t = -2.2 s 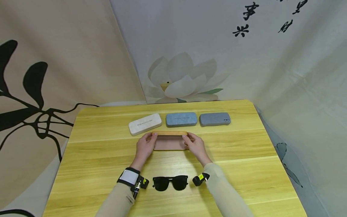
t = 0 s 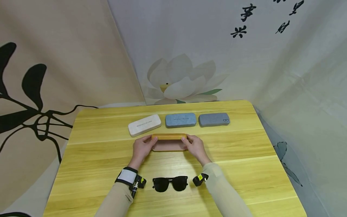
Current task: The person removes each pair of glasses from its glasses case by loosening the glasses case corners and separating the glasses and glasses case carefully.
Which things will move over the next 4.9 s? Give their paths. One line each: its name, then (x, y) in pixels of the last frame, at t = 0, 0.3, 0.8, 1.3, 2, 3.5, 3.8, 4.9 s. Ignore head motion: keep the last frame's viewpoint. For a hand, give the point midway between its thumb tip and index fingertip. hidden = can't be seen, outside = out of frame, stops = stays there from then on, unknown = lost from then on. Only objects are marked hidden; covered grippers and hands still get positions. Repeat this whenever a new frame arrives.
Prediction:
left hand: (151, 136) (151, 137) (152, 139) (152, 140) (152, 142) (152, 144) stops
right hand: (181, 136) (181, 137) (180, 138) (180, 139) (180, 141) (180, 143) stops

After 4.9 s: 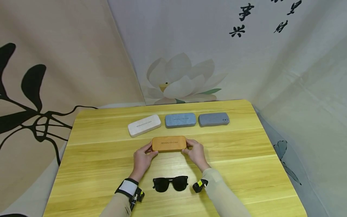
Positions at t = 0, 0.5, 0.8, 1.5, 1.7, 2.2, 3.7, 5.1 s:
orange glasses case: (169, 143) (169, 144) (169, 144) (168, 145) (167, 145) (161, 144) (133, 142) (109, 137)
left hand: (152, 146) (152, 146) (152, 147) (151, 148) (149, 147) (143, 148) (114, 147) (88, 139)
right hand: (180, 144) (180, 145) (180, 146) (180, 147) (179, 147) (174, 147) (146, 146) (123, 142)

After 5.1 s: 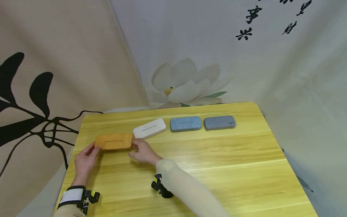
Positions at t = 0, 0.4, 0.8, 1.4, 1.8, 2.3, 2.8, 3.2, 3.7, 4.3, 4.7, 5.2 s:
orange glasses case: (114, 142) (112, 141) (111, 139) (110, 137) stops
left hand: (94, 144) (91, 142) (90, 140) (90, 139) (89, 140) (89, 140) (90, 140) (91, 140) (98, 140) (113, 139) (120, 139) (127, 138)
right hand: (127, 147) (125, 147) (121, 147) (118, 146) (116, 143) (117, 143) (130, 145) (138, 145) (149, 144) (158, 139) (161, 135) (162, 131)

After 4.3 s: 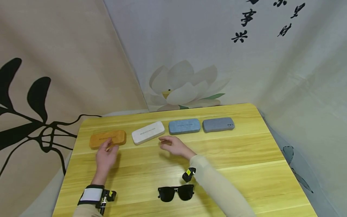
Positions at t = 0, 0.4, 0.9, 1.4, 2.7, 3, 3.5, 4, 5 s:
white glasses case: (148, 133) (148, 133) (148, 133) (148, 133) (148, 133) (147, 134) (147, 136) (152, 138) (167, 146)
left hand: (111, 142) (119, 142) (126, 141) (130, 141) (132, 140) (131, 141) (130, 143) (134, 145) (149, 151)
right hand: (157, 142) (159, 138) (161, 134) (159, 133) (157, 135) (157, 137) (158, 141) (164, 145) (178, 155)

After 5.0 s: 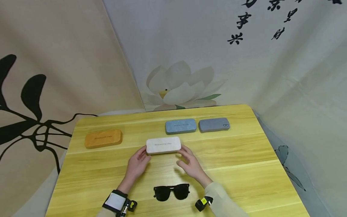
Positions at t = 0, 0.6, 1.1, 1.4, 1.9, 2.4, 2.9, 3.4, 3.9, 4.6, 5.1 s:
white glasses case: (164, 145) (169, 148) stops
left hand: (145, 150) (151, 153) (151, 155) (151, 155) (151, 152) (154, 151) stops
right hand: (174, 155) (179, 159) (181, 160) (182, 158) (183, 150) (178, 148) (178, 148) (178, 147) (178, 146) stops

